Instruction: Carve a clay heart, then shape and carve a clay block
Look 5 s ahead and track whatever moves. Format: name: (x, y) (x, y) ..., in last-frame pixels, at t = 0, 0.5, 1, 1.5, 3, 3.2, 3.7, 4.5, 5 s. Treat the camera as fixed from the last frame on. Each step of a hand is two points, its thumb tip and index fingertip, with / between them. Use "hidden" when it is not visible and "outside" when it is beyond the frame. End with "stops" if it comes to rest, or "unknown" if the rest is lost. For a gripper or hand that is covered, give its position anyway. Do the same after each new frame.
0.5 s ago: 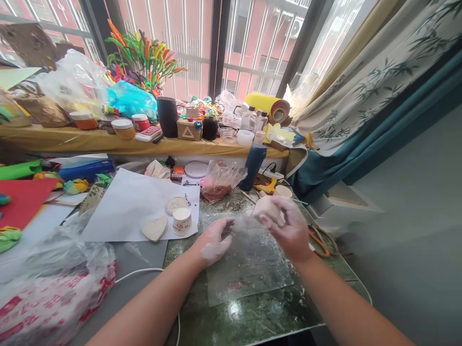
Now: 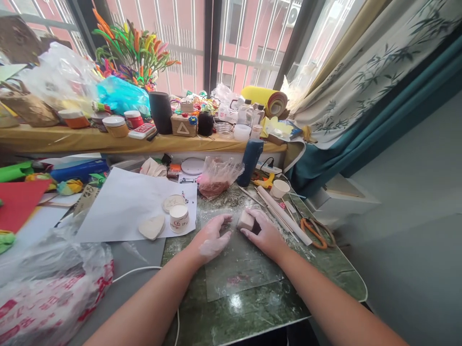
pale clay block: (248, 221) (252, 211) (244, 223) (239, 240) (263, 204) (267, 202) (251, 220) (244, 220) (309, 185)
left hand: (229, 234)/(233, 219) (230, 236)/(234, 220) (232, 238)/(234, 219) (240, 255)/(247, 223) (237, 242)/(234, 216) (237, 243)/(236, 217) (235, 240)/(236, 217) stops
right hand: (244, 231)/(245, 211) (248, 225)/(252, 201) (244, 233)/(240, 212) (239, 252)/(245, 218) (261, 211)/(265, 196) (263, 213)/(267, 199) (246, 228)/(248, 209) (242, 232)/(246, 209) (298, 198)/(318, 168)

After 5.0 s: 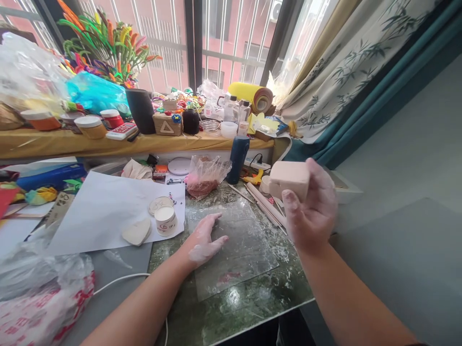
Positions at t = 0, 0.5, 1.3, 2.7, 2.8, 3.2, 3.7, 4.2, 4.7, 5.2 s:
pale clay block: (289, 181) (233, 221) (233, 217) (232, 227) (237, 212) (232, 216) (246, 186) (229, 215) (225, 230) (222, 233)
left hand: (224, 238)/(223, 216) (225, 239)/(223, 217) (224, 240)/(224, 217) (219, 225)/(213, 207) (219, 225)/(214, 206) (219, 226)/(214, 207) (220, 228)/(216, 208) (221, 230)/(216, 208) (229, 246)/(225, 214) (228, 241)/(227, 219)
right hand: (279, 194)/(296, 164) (231, 233)/(234, 207) (229, 228)/(232, 205) (229, 235)/(227, 216) (234, 222)/(235, 202) (229, 230)/(234, 204) (241, 200)/(249, 181) (226, 225)/(230, 202) (233, 215)/(215, 226) (226, 221)/(219, 220)

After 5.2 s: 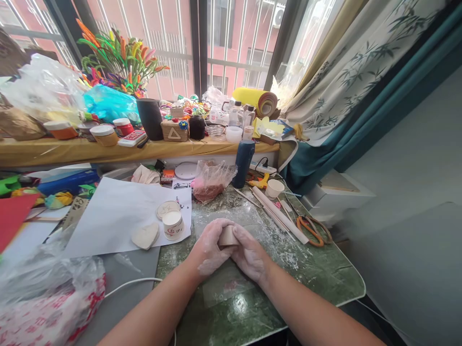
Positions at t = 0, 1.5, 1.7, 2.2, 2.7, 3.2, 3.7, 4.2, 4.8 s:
pale clay block: (228, 237) (237, 225) (239, 222) (238, 224) (258, 201) (237, 223) (256, 209) (240, 224) (238, 220)
left hand: (234, 246)/(234, 224) (215, 243)/(225, 225) (216, 244)/(225, 225) (217, 243)/(225, 224) (218, 244)/(226, 224) (218, 243)/(226, 224) stops
right hand: (233, 226)/(225, 224) (233, 238)/(235, 212) (236, 230)/(238, 212) (234, 237)/(238, 210) (252, 210)/(257, 194) (235, 235)/(239, 208) (250, 219)/(257, 201) (237, 238)/(241, 209) (239, 226)/(244, 206)

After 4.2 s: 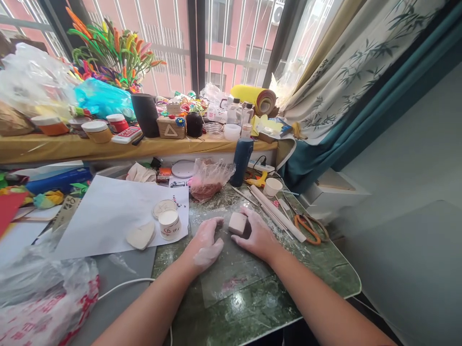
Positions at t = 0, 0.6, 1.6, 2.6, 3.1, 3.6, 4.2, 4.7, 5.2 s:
pale clay block: (238, 224) (236, 220) (236, 217) (241, 221) (237, 229) (236, 223) (236, 222) (241, 214) (242, 209)
right hand: (234, 238)/(239, 209) (237, 226)/(242, 206) (234, 232)/(241, 205) (237, 231)/(242, 207) (236, 238)/(236, 218) (232, 238)/(237, 211) (233, 231)/(240, 205) (234, 221)/(238, 203) (242, 218)/(248, 203)

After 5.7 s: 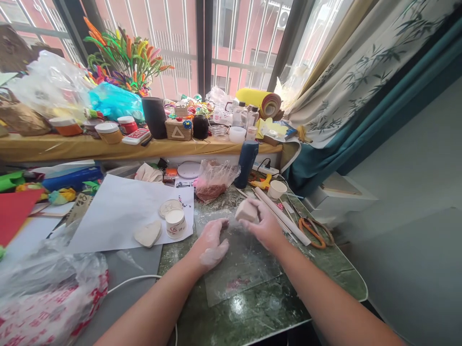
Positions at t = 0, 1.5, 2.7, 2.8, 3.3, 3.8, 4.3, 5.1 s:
pale clay block: (247, 212) (231, 239) hidden hidden (239, 226) (240, 230) (235, 229) (243, 229)
left hand: (225, 242)/(230, 223) (241, 252)/(237, 224) (235, 245)/(234, 236) (238, 234)/(235, 225) (243, 223)/(239, 229) (248, 237)/(246, 225) (243, 236)/(240, 219) (245, 240)/(239, 221)
right hand: (242, 220)/(247, 198) (237, 219)/(226, 221) (258, 215)/(253, 215) (259, 214)/(254, 214) (263, 214)/(259, 215) (262, 214)/(259, 216) (262, 215)/(258, 215) (255, 222)/(252, 216)

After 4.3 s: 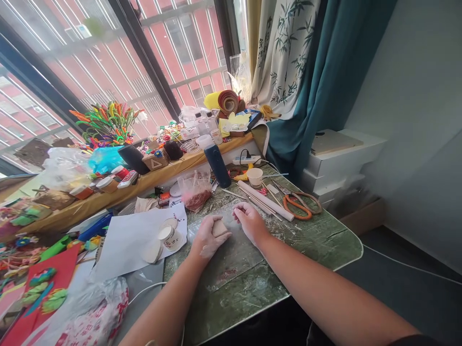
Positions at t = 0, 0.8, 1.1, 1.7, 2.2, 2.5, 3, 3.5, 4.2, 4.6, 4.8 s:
pale clay block: (219, 229) (224, 227) (221, 225) (223, 221) (224, 217) (222, 218) (226, 227) (224, 225) (223, 228) (222, 229) (222, 231)
left hand: (228, 233)/(222, 219) (230, 236)/(222, 221) (224, 232)/(221, 214) (236, 229)/(225, 204) (230, 224)/(225, 207) (229, 225)/(222, 206) (229, 237)/(224, 211) (208, 221)/(211, 214) (228, 235)/(223, 219) (228, 237)/(220, 212) (229, 238)/(226, 219)
right hand: (235, 210)/(234, 210) (229, 218)/(228, 214) (233, 212)/(232, 211) (241, 201)/(239, 207) (233, 208)/(231, 207) (238, 203)/(234, 204) (225, 227)/(224, 209) (223, 236)/(220, 213) (226, 238)/(221, 216) (227, 234)/(222, 217) (228, 225)/(225, 214)

